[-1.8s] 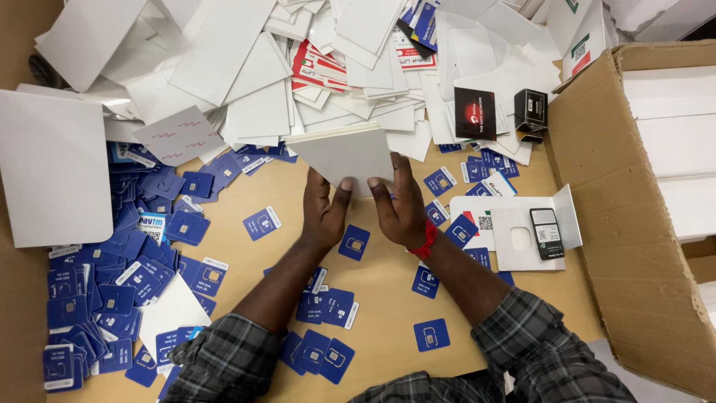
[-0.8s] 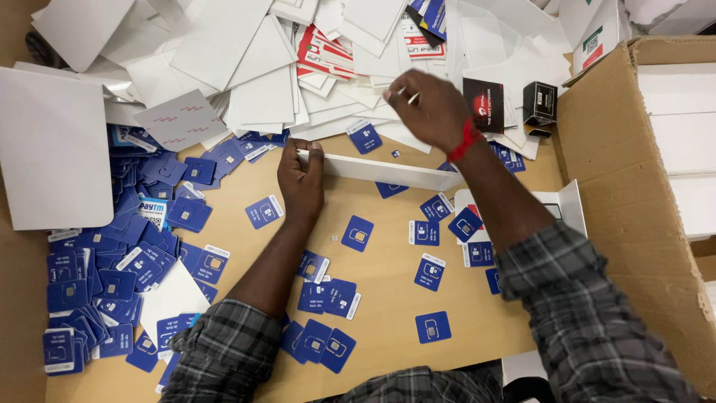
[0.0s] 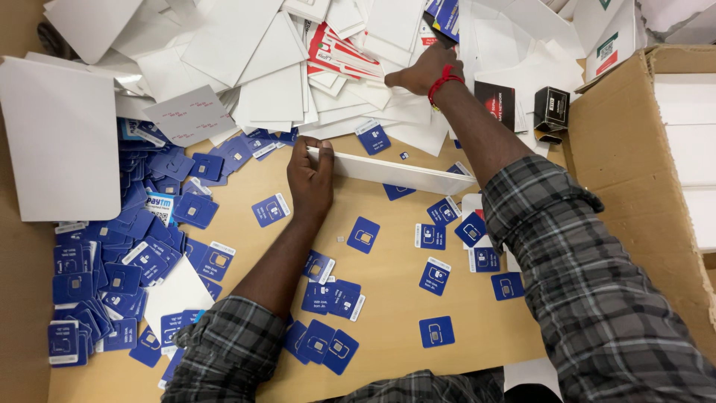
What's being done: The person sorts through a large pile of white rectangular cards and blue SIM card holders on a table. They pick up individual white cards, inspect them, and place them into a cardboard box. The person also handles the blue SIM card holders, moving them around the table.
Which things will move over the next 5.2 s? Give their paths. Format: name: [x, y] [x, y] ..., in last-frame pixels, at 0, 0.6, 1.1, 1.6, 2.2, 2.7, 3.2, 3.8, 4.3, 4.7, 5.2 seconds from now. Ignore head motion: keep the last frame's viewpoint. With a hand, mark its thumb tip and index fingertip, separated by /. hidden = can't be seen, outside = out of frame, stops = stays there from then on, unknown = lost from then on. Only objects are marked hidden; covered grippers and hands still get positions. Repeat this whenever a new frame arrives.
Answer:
long white card: [396, 19] [395, 39] [398, 32] [401, 34] [405, 41] [399, 50] [388, 122] [382, 154] hidden hidden hidden
left hand: [327, 145]/[325, 154] [326, 143]/[325, 154] [329, 144]/[327, 154] [329, 145]/[327, 155] [329, 144]/[327, 154] [327, 145]/[326, 155] [323, 147]/[297, 119] [322, 140]/[313, 133] [316, 142]/[316, 149] [311, 149]/[321, 146] [310, 148]/[322, 146]
right hand: [388, 86]/[439, 58] [391, 85]/[430, 107] [370, 76]/[409, 25] [378, 80]/[425, 57] [395, 91]/[432, 59] [397, 99]/[443, 57] [439, 134]/[441, 121] [433, 170]/[427, 164] [456, 165]/[444, 163] [460, 180]/[441, 171] [460, 180]/[442, 163]

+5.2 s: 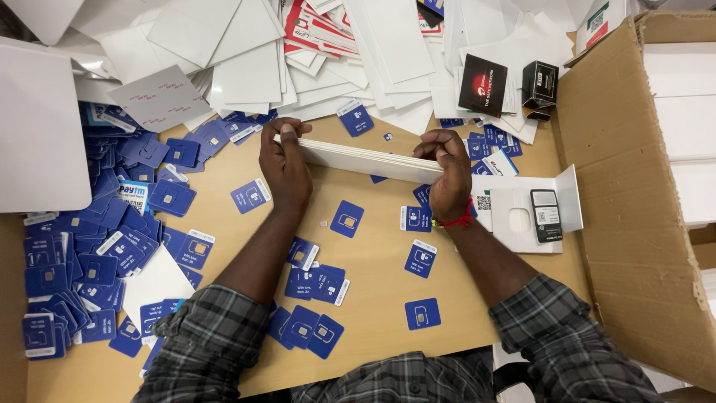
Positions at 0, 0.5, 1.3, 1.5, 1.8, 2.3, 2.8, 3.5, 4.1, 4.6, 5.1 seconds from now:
long white card: [396, 32] [396, 32] [376, 12] [372, 14] [377, 19] [378, 20] [376, 20] [368, 25] [343, 111] hidden hidden
left hand: [286, 123]/[299, 122] [289, 123]/[302, 136] [289, 123]/[301, 135] [288, 123]/[300, 135] [290, 122]/[302, 134] [291, 122]/[303, 136] [289, 123]/[301, 135] [291, 123]/[301, 135] [286, 124]/[258, 96] [292, 120]/[298, 127] [291, 120]/[305, 128]
right hand: [444, 155]/[425, 138] [436, 87]/[433, 83] [378, 75]/[430, 20] [377, 80]/[425, 36] [376, 86]/[421, 61] [376, 84]/[429, 55] [376, 85]/[422, 66] [376, 75]/[425, 26] [412, 142]/[417, 119] [434, 121]/[420, 131] [457, 142]/[424, 153]

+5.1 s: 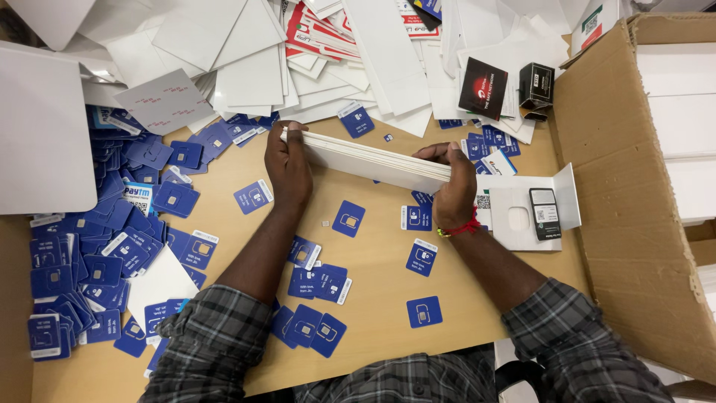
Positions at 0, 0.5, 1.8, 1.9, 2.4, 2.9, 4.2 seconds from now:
stack of long white cards: [369, 161] [362, 160] [365, 157] [365, 158] [367, 157] [368, 159] [353, 157]
long white card: [388, 50] [388, 50] [374, 32] [376, 35] [383, 44] [391, 54] [345, 142]
left hand: [292, 124]/[306, 132] [291, 123]/[301, 138] [285, 124]/[298, 139] [286, 125]/[299, 140] [286, 124]/[299, 140] [290, 124]/[302, 140] [279, 126]/[285, 125]
right hand: [458, 145]/[425, 156] [444, 152]/[422, 166] [370, 83]/[406, 35] [374, 84]/[410, 33] [380, 84]/[422, 43] [374, 91]/[427, 52] [378, 153]/[365, 144]

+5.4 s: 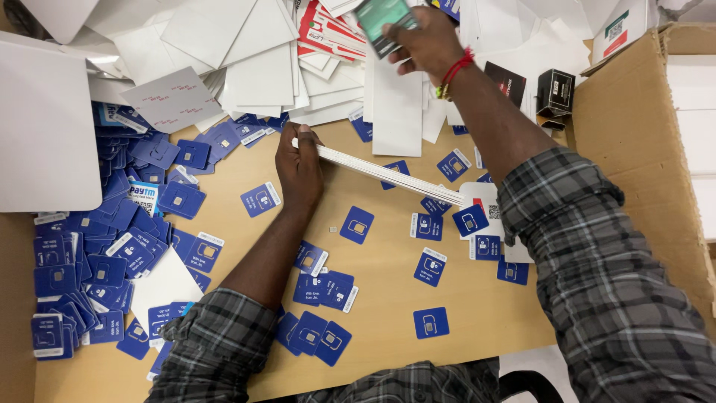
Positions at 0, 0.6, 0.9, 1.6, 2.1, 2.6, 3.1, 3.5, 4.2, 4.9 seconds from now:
stack of long white cards: [380, 172] [379, 171] [377, 171] [377, 172] [376, 171] [371, 169] [368, 187] [363, 185] [362, 170] [376, 169]
green and black printed card: [384, 20] [322, 79] stops
few long white cards: [397, 95] [393, 85] [400, 81] [388, 80] [377, 87] [359, 142] [354, 151] [349, 153] hidden hidden
left hand: [303, 127]/[315, 142] [304, 128]/[316, 142] [302, 128]/[314, 143] [300, 128]/[312, 143] [301, 127]/[311, 141] [307, 130]/[297, 111] [308, 139]/[300, 111] [309, 142]/[294, 107] [326, 135]/[296, 122] [312, 125]/[308, 129]
right hand: [385, 30]/[391, 24] [372, 84]/[437, 38] [380, 73]/[425, 48] [377, 65]/[396, 49] [397, 89]/[413, 41] [376, 146]/[381, 129] [370, 163]/[372, 141] [357, 206]/[362, 157] [378, 186]/[366, 156] [432, 177]/[450, 168]

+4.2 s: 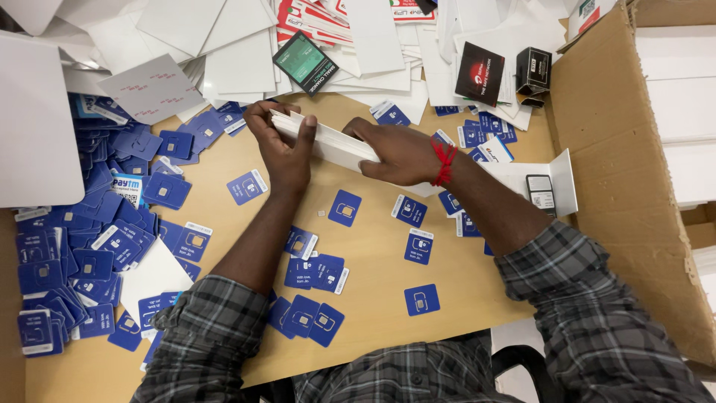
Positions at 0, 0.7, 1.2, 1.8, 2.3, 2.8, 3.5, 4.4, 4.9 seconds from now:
stack of long white cards: [347, 150] [361, 150] [347, 140] [347, 136] [348, 134] [345, 134] [343, 136] [316, 147] [306, 145]
long white card: [375, 31] [375, 31] [375, 31] [375, 31] [372, 13] [378, 23] [328, 115] hidden hidden
left hand: [309, 116]/[279, 105] [295, 108]/[292, 113] [269, 104]/[275, 112] [267, 107]/[281, 120] [268, 111]/[279, 124] [265, 109]/[278, 123] [260, 113]/[262, 100] [232, 131]/[245, 143] [219, 130]/[231, 142]
right hand: [363, 165]/[350, 137] [417, 155]/[434, 145] [427, 122]/[410, 135] [423, 107]/[406, 111] [355, 54]/[410, 15] [382, 30]/[398, 1] [401, 114]/[390, 118] [397, 107]/[379, 126] [303, 50]/[312, 50]

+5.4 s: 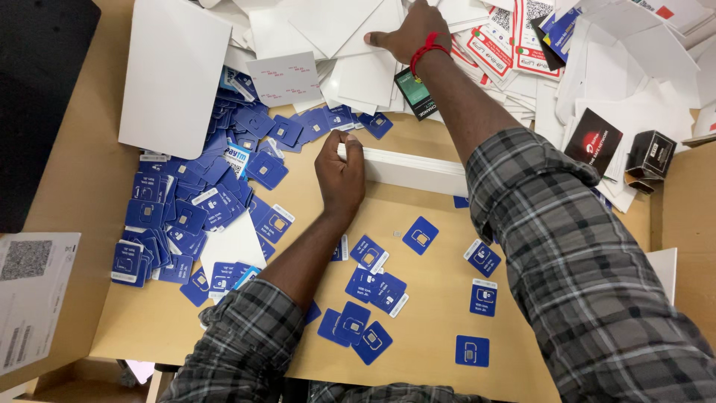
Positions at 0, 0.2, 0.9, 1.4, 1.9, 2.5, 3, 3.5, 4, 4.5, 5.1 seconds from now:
stack of long white cards: [412, 170] [414, 172] [427, 174] [426, 171] [426, 167] [433, 168] [437, 166] [434, 165] [447, 190] [498, 198] [504, 251]
long white card: [333, 20] [345, 23] [419, 72] [440, 119] [433, 149] hidden hidden hidden hidden hidden hidden
left hand: [352, 136]/[358, 151] [352, 138]/[358, 152] [354, 137]/[359, 141] [354, 135]/[351, 139] [357, 130]/[353, 133] [366, 134]/[375, 145] [370, 133]/[381, 146] [364, 131]/[373, 144] [355, 118]/[371, 133] [453, 175]/[481, 158] [564, 260]/[528, 233]
right hand: [369, 38]/[411, 14] [367, 49]/[415, 20] [489, 61]/[504, 69] [513, 113]/[505, 95] [513, 149]/[490, 156] [526, 155]/[502, 164] [529, 153]/[508, 151] [502, 159]/[496, 157] [490, 206]/[505, 182] [565, 249]/[534, 225] [485, 346]/[501, 270]

